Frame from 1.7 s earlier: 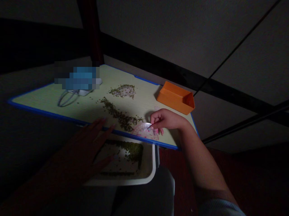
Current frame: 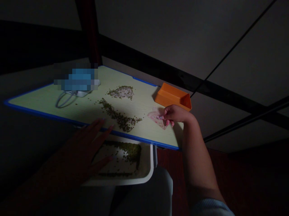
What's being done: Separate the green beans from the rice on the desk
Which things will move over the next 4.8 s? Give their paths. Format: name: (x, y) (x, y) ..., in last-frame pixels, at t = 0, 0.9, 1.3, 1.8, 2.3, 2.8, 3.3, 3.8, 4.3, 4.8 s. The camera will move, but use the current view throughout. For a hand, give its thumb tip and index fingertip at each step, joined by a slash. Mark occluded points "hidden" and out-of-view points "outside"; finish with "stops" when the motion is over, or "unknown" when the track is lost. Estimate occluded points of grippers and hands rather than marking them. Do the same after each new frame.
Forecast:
pink transparent protractor: (158, 119) (157, 115) (147, 111) (148, 121) (157, 126) (156, 121) (153, 114) (147, 119) (152, 123) (160, 132)
right hand: (164, 120)/(167, 119) (163, 116)/(165, 115) (152, 110)/(153, 111) (153, 118)/(155, 118) (163, 123)/(163, 123) (162, 120)/(163, 119) (159, 113)/(160, 114) (154, 116)/(155, 117) (159, 120)/(160, 120) (165, 132)/(166, 129)

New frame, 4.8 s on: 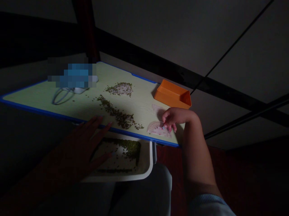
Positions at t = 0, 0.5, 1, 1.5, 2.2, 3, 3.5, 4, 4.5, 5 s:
pink transparent protractor: (159, 129) (155, 128) (157, 125) (160, 121) (157, 119) (159, 122) (158, 121) (155, 117) (156, 115) (155, 123)
right hand: (164, 129)/(166, 126) (161, 128)/(162, 125) (162, 124)/(165, 122) (168, 120)/(166, 120) (163, 117)/(165, 116) (165, 120)/(166, 119) (165, 119)/(165, 119) (161, 116)/(163, 116) (162, 115)/(164, 114) (161, 122)/(163, 121)

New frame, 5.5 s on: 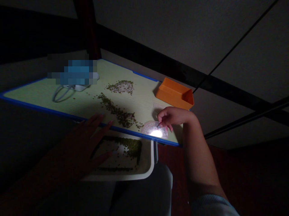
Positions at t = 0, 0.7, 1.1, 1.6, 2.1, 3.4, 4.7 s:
pink transparent protractor: (154, 130) (155, 123) (156, 123) (157, 126) (155, 127) (154, 127) (155, 125)
right hand: (161, 129)/(163, 126) (163, 121)/(162, 120) (163, 121)/(164, 120) (162, 124)/(163, 122) (159, 125)/(163, 124) stops

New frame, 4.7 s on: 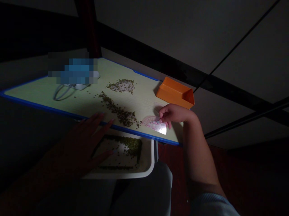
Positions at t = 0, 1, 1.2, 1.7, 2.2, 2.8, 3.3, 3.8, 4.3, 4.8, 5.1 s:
pink transparent protractor: (155, 124) (155, 121) (155, 117) (151, 111) (151, 121) (156, 124) (156, 122) (154, 124) stops
right hand: (159, 124)/(165, 121) (161, 120)/(163, 119) (162, 117)/(164, 117) (157, 111)/(159, 111) (158, 117)/(158, 117) (161, 122)/(162, 122) (160, 120)/(163, 120) (161, 121)/(161, 121) (162, 125)/(162, 124) (159, 125)/(161, 123) (158, 125)/(161, 123)

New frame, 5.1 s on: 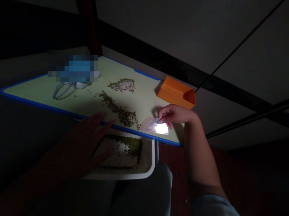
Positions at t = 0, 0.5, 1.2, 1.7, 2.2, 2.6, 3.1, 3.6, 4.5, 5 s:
pink transparent protractor: (155, 126) (154, 125) (159, 112) (157, 109) (150, 107) (157, 108) (152, 109) (148, 115) (157, 122) (160, 128)
right hand: (159, 125)/(162, 123) (158, 124)/(164, 122) (167, 113)/(169, 114) (165, 108)/(165, 110) (155, 105)/(156, 107) (165, 107)/(166, 108) (159, 107)/(161, 109) (153, 112)/(155, 114) (163, 121)/(165, 120) (166, 128)/(168, 126)

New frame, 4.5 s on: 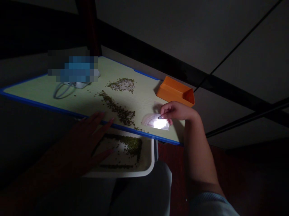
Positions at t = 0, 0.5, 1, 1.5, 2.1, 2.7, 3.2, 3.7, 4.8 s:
pink transparent protractor: (156, 121) (159, 127) (158, 125) (157, 127) (155, 126) (155, 121) (158, 117) (155, 114) (155, 127)
right hand: (162, 120)/(164, 119) (165, 127)/(167, 125) (164, 123)/(167, 122) (162, 125)/(165, 124) (160, 125)/(163, 123) (161, 120)/(163, 119) (164, 117)/(164, 117) (162, 113)/(162, 114) (163, 125)/(162, 124)

